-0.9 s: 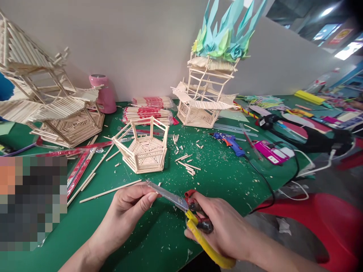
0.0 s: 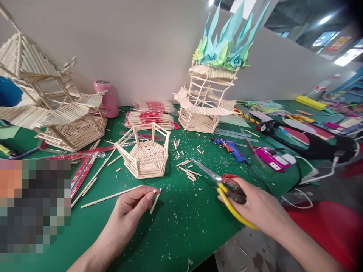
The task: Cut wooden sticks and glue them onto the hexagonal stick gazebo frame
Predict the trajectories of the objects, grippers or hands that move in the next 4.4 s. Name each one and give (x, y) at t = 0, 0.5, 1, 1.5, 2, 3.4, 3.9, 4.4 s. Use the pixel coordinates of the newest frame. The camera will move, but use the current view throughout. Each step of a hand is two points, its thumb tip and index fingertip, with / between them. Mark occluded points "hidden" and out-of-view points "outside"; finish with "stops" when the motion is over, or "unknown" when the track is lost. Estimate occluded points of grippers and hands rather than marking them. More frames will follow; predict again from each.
short wooden stick: (155, 192) (161, 199) (154, 189) (149, 175) (148, 171) (153, 166) (152, 157) (152, 157)
left hand: (156, 195)/(160, 196) (160, 200)/(159, 201) (158, 188)/(154, 198) (141, 176)/(140, 170) (145, 173)/(146, 176) (146, 167)/(143, 171) (148, 159)/(144, 162) (147, 160)/(145, 161)
right hand: (222, 194)/(225, 183) (185, 200)/(176, 192) (159, 189)/(155, 190) (162, 171)/(160, 176) (156, 169)/(154, 171) (162, 167)/(163, 170) (163, 156)/(163, 161) (163, 156)/(160, 159)

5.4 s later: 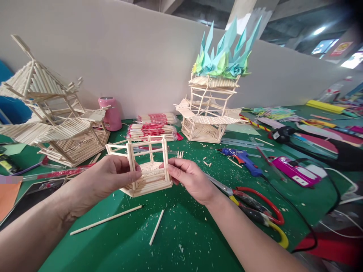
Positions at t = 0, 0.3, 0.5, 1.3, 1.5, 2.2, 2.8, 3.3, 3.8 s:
short wooden stick: (151, 171) (151, 171) (151, 170) (152, 171) (153, 171) (151, 169) (150, 168) (151, 177) (149, 188)
left hand: (145, 175)/(143, 178) (146, 176)/(145, 180) (143, 166)/(136, 181) (149, 172)/(145, 180) (150, 172)/(145, 181) (146, 168)/(143, 181) (144, 170)/(140, 183) (147, 180)/(145, 190) (145, 190)/(144, 200)
right hand: (166, 167)/(162, 172) (161, 168)/(164, 173) (161, 168)/(163, 173) (165, 164)/(163, 172) (166, 163)/(161, 170) (161, 166)/(162, 172) (166, 163)/(165, 164) (162, 179)/(157, 175) (160, 186)/(157, 190)

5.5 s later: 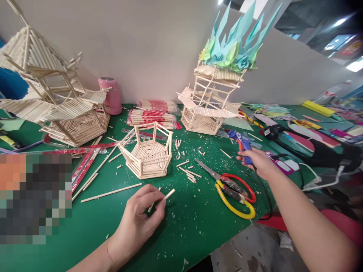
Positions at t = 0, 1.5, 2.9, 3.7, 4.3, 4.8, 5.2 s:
blue hot glue gun: (243, 144) (213, 182) (219, 179) (215, 191) (192, 202) stops
short wooden stick: (166, 197) (160, 188) (160, 188) (130, 190) stops
left hand: (163, 200)/(166, 205) (155, 194)/(161, 194) (158, 197)/(162, 199) (132, 188)/(132, 196) (131, 187)/(133, 190) stops
right hand: (238, 147)/(236, 149) (222, 202)/(220, 211) (228, 196)/(225, 207) (221, 206)/(209, 204) (202, 222)/(189, 220) (203, 222)/(191, 218) (204, 218)/(192, 222)

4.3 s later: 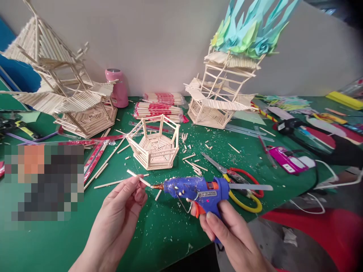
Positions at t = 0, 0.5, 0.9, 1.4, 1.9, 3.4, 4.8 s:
blue hot glue gun: (200, 193) (201, 193) (201, 191) (241, 164) (238, 146) (241, 149) (241, 149)
hexagonal stick gazebo frame: (154, 144) (154, 144) (154, 144) (154, 144) (154, 144) (158, 142) (165, 139)
short wooden stick: (139, 178) (140, 179) (140, 179) (146, 182) (149, 186) (164, 156) (172, 137)
left hand: (140, 177)/(142, 179) (141, 177)/(142, 181) (142, 177)/(143, 181) (147, 180)/(148, 185) (153, 194)/(152, 190) (151, 160)/(151, 166) (168, 131)/(164, 139)
right hand: (209, 211)/(195, 209) (210, 211)/(197, 208) (211, 208)/(199, 211) (238, 181)/(234, 176) (240, 152)/(244, 152) (175, 159)/(173, 159) (176, 152)/(178, 153)

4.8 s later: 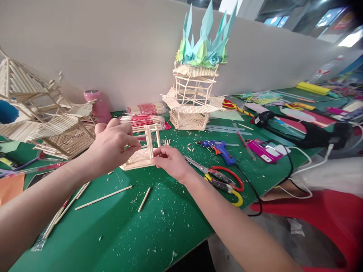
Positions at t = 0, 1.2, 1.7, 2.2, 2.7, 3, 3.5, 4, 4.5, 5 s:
hexagonal stick gazebo frame: (142, 149) (140, 149) (139, 149) (140, 149) (139, 149) (138, 149) (135, 149) (134, 147) (130, 148) (131, 149)
short wooden stick: (145, 147) (143, 149) (144, 149) (145, 149) (145, 149) (144, 149) (140, 153) (141, 152) (138, 154) (136, 155)
left hand: (138, 143)/(138, 150) (130, 150)/(128, 162) (133, 151)/(130, 163) (134, 150)/(128, 163) (136, 150)/(130, 162) (136, 151)/(130, 162) (123, 155)/(119, 152) (130, 157)/(133, 161) (134, 161)/(136, 167) (134, 163)/(136, 168)
right hand: (151, 160)/(153, 161) (152, 161)/(153, 162) (152, 161)/(153, 162) (150, 160)/(153, 161) (148, 157)/(153, 159) (147, 157)/(152, 159) (149, 157)/(152, 156) (150, 154)/(152, 154) (146, 151)/(140, 152) (142, 154)/(145, 160)

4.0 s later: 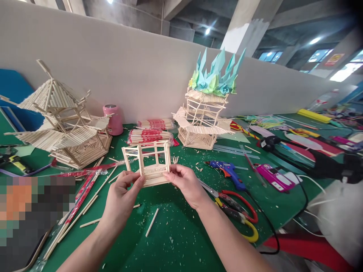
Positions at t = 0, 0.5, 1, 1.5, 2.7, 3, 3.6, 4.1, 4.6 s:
short wooden stick: (155, 170) (153, 173) (151, 173) stops
left hand: (146, 175)/(146, 178) (149, 180)/(149, 185) (149, 182)/(149, 187) (147, 181)/(147, 185) stops
right hand: (164, 174)/(165, 173) (162, 171)/(156, 171) (156, 173)/(159, 179) (156, 170)/(159, 180) (156, 168)/(157, 177) (156, 168)/(157, 177) (156, 168)/(155, 177) (155, 169)/(156, 179) (155, 170)/(156, 181)

